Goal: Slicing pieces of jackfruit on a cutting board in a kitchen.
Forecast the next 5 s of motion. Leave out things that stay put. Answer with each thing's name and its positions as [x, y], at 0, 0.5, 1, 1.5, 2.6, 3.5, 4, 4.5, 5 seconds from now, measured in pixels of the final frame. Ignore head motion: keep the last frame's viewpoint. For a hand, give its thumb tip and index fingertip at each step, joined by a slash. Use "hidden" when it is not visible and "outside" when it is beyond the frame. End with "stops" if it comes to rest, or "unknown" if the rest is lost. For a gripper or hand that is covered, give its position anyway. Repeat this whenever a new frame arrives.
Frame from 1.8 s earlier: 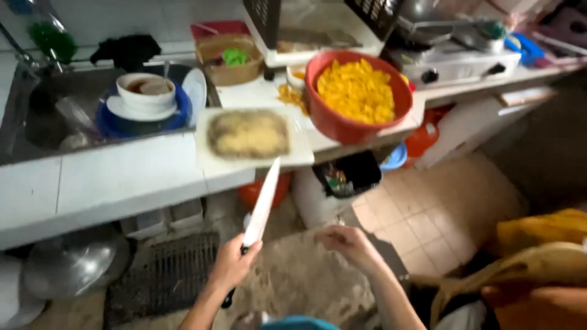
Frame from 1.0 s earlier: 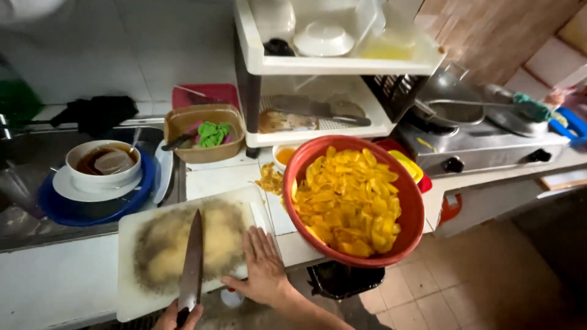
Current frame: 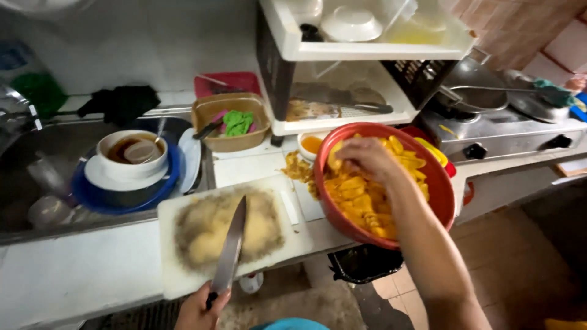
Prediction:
large kitchen knife with black handle: [228, 257] [206, 260] [228, 241] [237, 241] [252, 237] [262, 192] [232, 197] [243, 215] [264, 217]
yellow jackfruit piece: [336, 156] [228, 237] [225, 236] stops
yellow jackfruit piece: hidden hidden hidden [345, 171] [259, 237] [276, 234] [235, 233] stops
left hand: [229, 292]/[222, 287] [208, 297]/[201, 296] [231, 277]/[219, 280] [239, 279]/[229, 277] [237, 281]/[233, 266] [250, 216]/[245, 217] [220, 228]/[211, 234] [231, 245]/[226, 245] [251, 249]/[246, 246]
right hand: [341, 157]/[339, 160] [246, 230]/[241, 217] [320, 180]/[318, 175] [358, 163]/[353, 159] [269, 249]/[265, 236] [274, 239]/[278, 226] [244, 224]/[244, 225] [277, 197]/[273, 183] [340, 151]/[343, 151]

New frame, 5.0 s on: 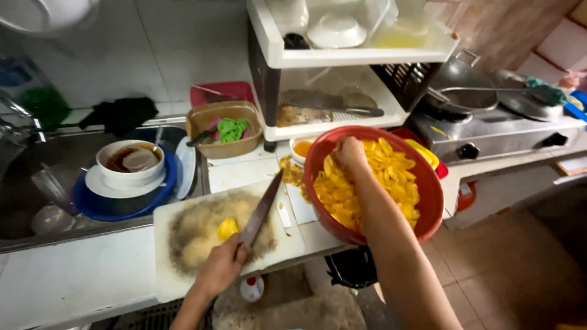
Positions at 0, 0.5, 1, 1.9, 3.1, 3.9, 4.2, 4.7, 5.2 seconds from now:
large kitchen knife with black handle: [259, 215] [234, 223] [220, 227] [195, 231] [212, 237] [249, 224] [252, 229] [277, 204] [271, 216]
yellow jackfruit piece: [330, 164] [330, 162] [320, 143] [238, 230] hidden [229, 222] stops
yellow jackfruit piece: hidden hidden hidden hidden [300, 153] [264, 231] [263, 234] [255, 214] [199, 255]
left hand: [245, 247]/[241, 244] [224, 256]/[217, 261] [212, 263]/[208, 264] [190, 269]/[183, 272] [205, 273]/[203, 268] [228, 269]/[225, 256] [230, 271]/[228, 263] [258, 239]/[255, 238] [258, 246]/[254, 242]
right hand: [335, 150]/[338, 150] [333, 163]/[338, 159] [332, 143]/[320, 123] [234, 214]/[240, 210] [315, 164]/[312, 162] [274, 245]/[260, 229] [273, 245]/[260, 230] [267, 226]/[263, 212] [270, 189]/[273, 182]

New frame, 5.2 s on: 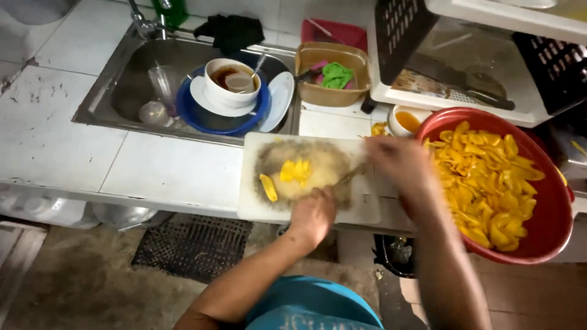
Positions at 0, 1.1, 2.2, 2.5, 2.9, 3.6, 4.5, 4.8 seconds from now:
large kitchen knife with black handle: [347, 178] [357, 174] [336, 194] [334, 195] [340, 186] hidden [348, 182] [337, 180]
yellow jackfruit piece: [269, 188] [270, 193] [338, 189] [337, 185] [340, 179] [321, 160] [282, 170] [282, 170]
left hand: [324, 201]/[322, 196] [318, 219]/[316, 212] [305, 223]/[304, 218] [305, 218]/[304, 217] [310, 204]/[310, 204] [326, 213]/[326, 199] [316, 217]/[315, 205] [305, 214]/[306, 202]
right hand: [369, 150]/[371, 144] [268, 191]/[261, 185] [342, 194]/[346, 192] [345, 193]/[349, 195] [348, 192]/[348, 197] [325, 168]/[334, 167] [364, 140]/[366, 140] [457, 140]/[451, 135]

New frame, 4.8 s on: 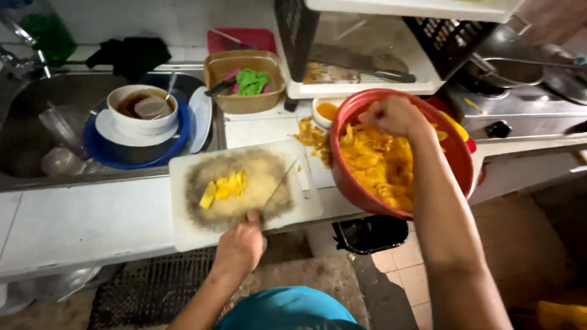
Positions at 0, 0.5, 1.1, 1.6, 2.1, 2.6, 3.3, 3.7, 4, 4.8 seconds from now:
large kitchen knife with black handle: [276, 189] [273, 191] [258, 185] [231, 193] [242, 204] [247, 205] [268, 206] [264, 215] [261, 214] [276, 210]
yellow jackfruit piece: hidden [352, 140] [328, 154] [271, 200] [270, 205] [269, 207] [273, 203] [273, 201] [275, 202] [245, 174]
left hand: [252, 232]/[251, 218] [251, 232]/[249, 217] [240, 226]/[238, 212] [221, 238]/[213, 226] [233, 245]/[227, 240] [238, 249]/[230, 244] [248, 254]/[246, 247] [244, 257]/[240, 251] [237, 253]/[232, 244] [266, 230]/[261, 220]
right hand: [373, 124]/[367, 121] [359, 142]/[352, 138] [338, 154]/[332, 143] [294, 183]/[281, 176] [271, 203]/[273, 197] [270, 210]/[272, 203] [271, 214]/[274, 201] [277, 208]/[280, 201] [277, 208]/[279, 200] [260, 181]/[258, 175]

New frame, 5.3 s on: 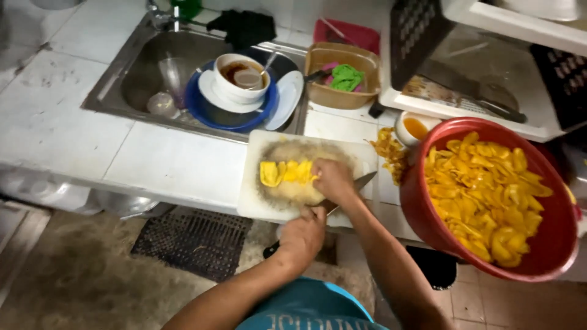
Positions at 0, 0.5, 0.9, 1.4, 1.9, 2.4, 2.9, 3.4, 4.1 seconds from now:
large kitchen knife with black handle: [338, 198] [321, 179] [289, 184] [289, 182] [295, 187] [283, 187] [310, 183] [320, 176] [318, 173]
yellow jackfruit piece: hidden hidden hidden [461, 177] [436, 162] [334, 184] [331, 185] [333, 177] [326, 182]
left hand: [314, 223]/[312, 209] [297, 216]/[300, 199] [272, 209]/[268, 203] [268, 209]/[263, 202] [273, 217]/[268, 209] [263, 221]/[256, 215] [287, 215]/[283, 201] [288, 205]/[290, 187] [290, 204]/[288, 187]
right hand: [317, 178]/[315, 172] [462, 138]/[457, 128] [436, 199]/[433, 185] [462, 179]/[460, 176] [456, 155]/[443, 154] [368, 179]/[364, 172] [337, 195]/[343, 193] [338, 181]/[339, 181] [331, 188]/[328, 177]

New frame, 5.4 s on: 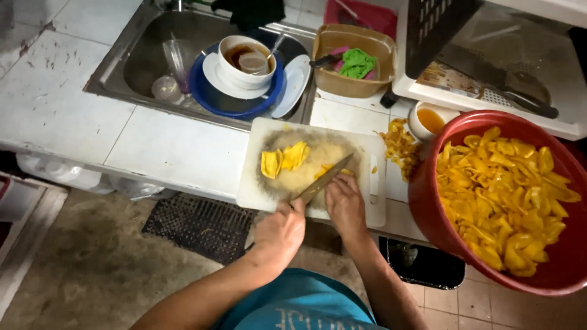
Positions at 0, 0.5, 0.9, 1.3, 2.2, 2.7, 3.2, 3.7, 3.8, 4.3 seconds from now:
large kitchen knife with black handle: [318, 184] [340, 158] [313, 144] [302, 154] [277, 163] [259, 165] [258, 168] [246, 164] [247, 164] [234, 161]
left hand: [293, 213]/[291, 211] [316, 188]/[313, 184] [297, 183]/[293, 179] [285, 191]/[281, 184] [265, 199]/[260, 194] [250, 203]/[247, 199] [249, 206]/[247, 202] [239, 199]/[239, 192] [238, 199]/[236, 192] [229, 201]/[226, 197]
right hand: [328, 189]/[328, 184] [329, 189]/[329, 182] [328, 168]/[329, 161] [335, 149]/[333, 147] [308, 184]/[304, 168] [361, 167]/[363, 167] [364, 171]/[366, 169] [486, 197]/[482, 192] [455, 183]/[463, 179] [331, 169]/[335, 169]

